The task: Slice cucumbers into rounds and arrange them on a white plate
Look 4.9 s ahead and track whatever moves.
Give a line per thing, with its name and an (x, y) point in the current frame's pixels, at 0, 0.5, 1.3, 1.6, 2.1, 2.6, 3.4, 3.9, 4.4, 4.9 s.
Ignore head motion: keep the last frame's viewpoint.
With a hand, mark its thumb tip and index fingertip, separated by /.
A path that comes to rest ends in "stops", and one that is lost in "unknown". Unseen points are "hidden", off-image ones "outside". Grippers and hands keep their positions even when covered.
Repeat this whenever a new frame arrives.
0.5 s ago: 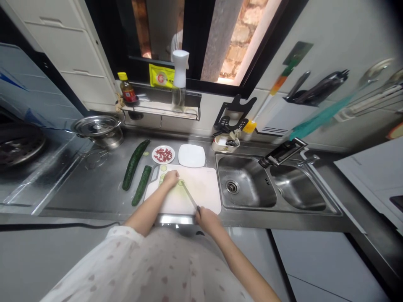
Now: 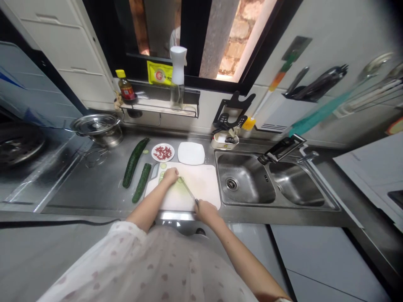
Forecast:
round cucumber slice: (179, 179) (179, 178) (180, 178) (181, 179) (182, 180) (177, 183) (161, 189) stops
left hand: (176, 176)/(177, 174) (177, 176)/(177, 174) (176, 176)/(177, 175) (177, 175)/(178, 176) (178, 178)/(179, 177) (176, 182)/(177, 181) (156, 190)/(159, 189) (161, 171)/(161, 166) (163, 167)/(163, 164) (162, 165)/(162, 164)
right hand: (196, 204)/(198, 205) (197, 204)/(199, 206) (199, 204)/(200, 206) (201, 208)/(202, 210) (202, 213)/(203, 214) stops

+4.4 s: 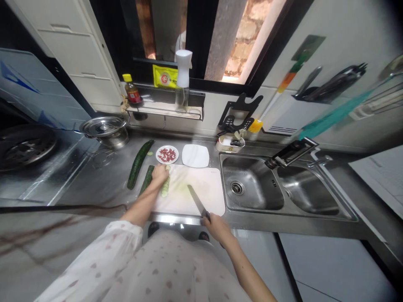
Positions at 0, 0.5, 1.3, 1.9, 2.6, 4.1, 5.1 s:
round cucumber slice: (167, 168) (168, 169) (181, 178) (183, 183) stops
left hand: (167, 170)/(167, 167) (166, 168)/(166, 167) (179, 177)/(179, 174) (179, 180)/(179, 177) stops
right hand: (206, 217)/(206, 220) (206, 217)/(207, 220) (206, 218)/(207, 220) (204, 216)/(205, 218) (204, 214)/(206, 216) (202, 209)/(204, 211) (203, 208)/(203, 209)

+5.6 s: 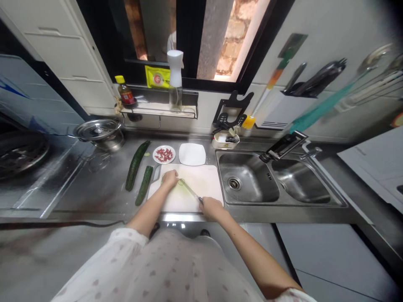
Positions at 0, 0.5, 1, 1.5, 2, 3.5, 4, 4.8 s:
kitchen knife with black handle: (194, 195) (195, 195) (198, 201) (198, 203) (198, 201) (216, 189) (214, 186) (213, 182)
round cucumber slice: (180, 180) (182, 181) (184, 181) (179, 182) (164, 196) (167, 190) stops
left hand: (178, 179)/(176, 176) (177, 178)/(176, 176) (179, 180)/(179, 179) (178, 180)/(180, 180) (164, 195)/(165, 192) (164, 189)/(166, 189) (177, 171)/(176, 168) (182, 163)/(181, 164)
right hand: (201, 204)/(202, 205) (202, 205)/(202, 206) (206, 212)/(207, 214) (207, 215)/(208, 217) (207, 214)/(207, 216) (216, 194)/(216, 201) (215, 195)/(220, 201) (205, 163)/(205, 163)

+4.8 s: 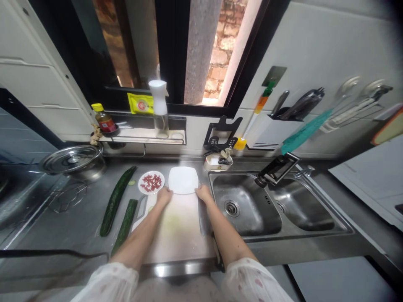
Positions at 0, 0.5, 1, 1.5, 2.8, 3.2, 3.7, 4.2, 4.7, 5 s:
square white plate: (183, 180) (182, 185) (176, 219) (177, 221) stops
round cucumber slice: (131, 282) (131, 282) (131, 282) (131, 282) (131, 282) (131, 282) (128, 283) hidden outside outside
left hand: (171, 191)/(170, 191) (168, 197)/(167, 199) (159, 235)/(157, 239) (159, 237)/(158, 240) (141, 241)/(139, 241) (145, 241)/(141, 241) (147, 239)/(144, 242) (166, 226)/(162, 227) (171, 226)/(168, 220) (168, 221)/(171, 219)
right hand: (196, 190)/(196, 189) (197, 194)/(199, 195) (196, 230)/(197, 232) (195, 232)/(196, 234) (198, 233)/(197, 233) (198, 231)/(197, 232) (199, 230)/(197, 231) (183, 221)/(182, 218) (176, 221)/(174, 224) (179, 218)/(177, 222)

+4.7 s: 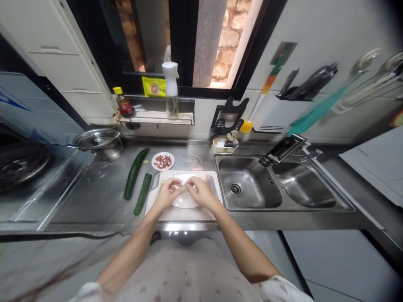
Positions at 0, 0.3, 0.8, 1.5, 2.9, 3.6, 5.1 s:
round cucumber slice: (184, 187) (185, 187) (184, 189) (182, 186) (185, 180) (185, 178) (186, 176)
left hand: (183, 187)/(180, 184) (181, 183)/(183, 186) (185, 186)/(183, 180) (186, 188)/(183, 180) (185, 181)/(185, 179) (184, 179)/(185, 176) (180, 180)/(181, 178)

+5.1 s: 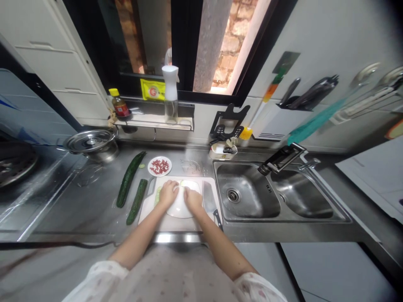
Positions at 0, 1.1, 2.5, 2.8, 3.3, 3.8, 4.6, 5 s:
round cucumber slice: hidden (157, 208) (173, 202) (176, 201) (177, 200) (177, 200) (175, 196) (173, 195)
left hand: (177, 188)/(178, 185) (156, 210)/(153, 209) (173, 201)/(168, 202) (176, 200)/(172, 201) (172, 195)/(173, 198) (175, 195)/(179, 198) (176, 199)/(174, 188) (176, 198)/(171, 188)
right hand: (186, 191)/(185, 188) (188, 203)/(187, 198) (182, 203)/(179, 198) (181, 198)/(177, 194) (181, 194)/(178, 197) (180, 196)/(178, 199) stops

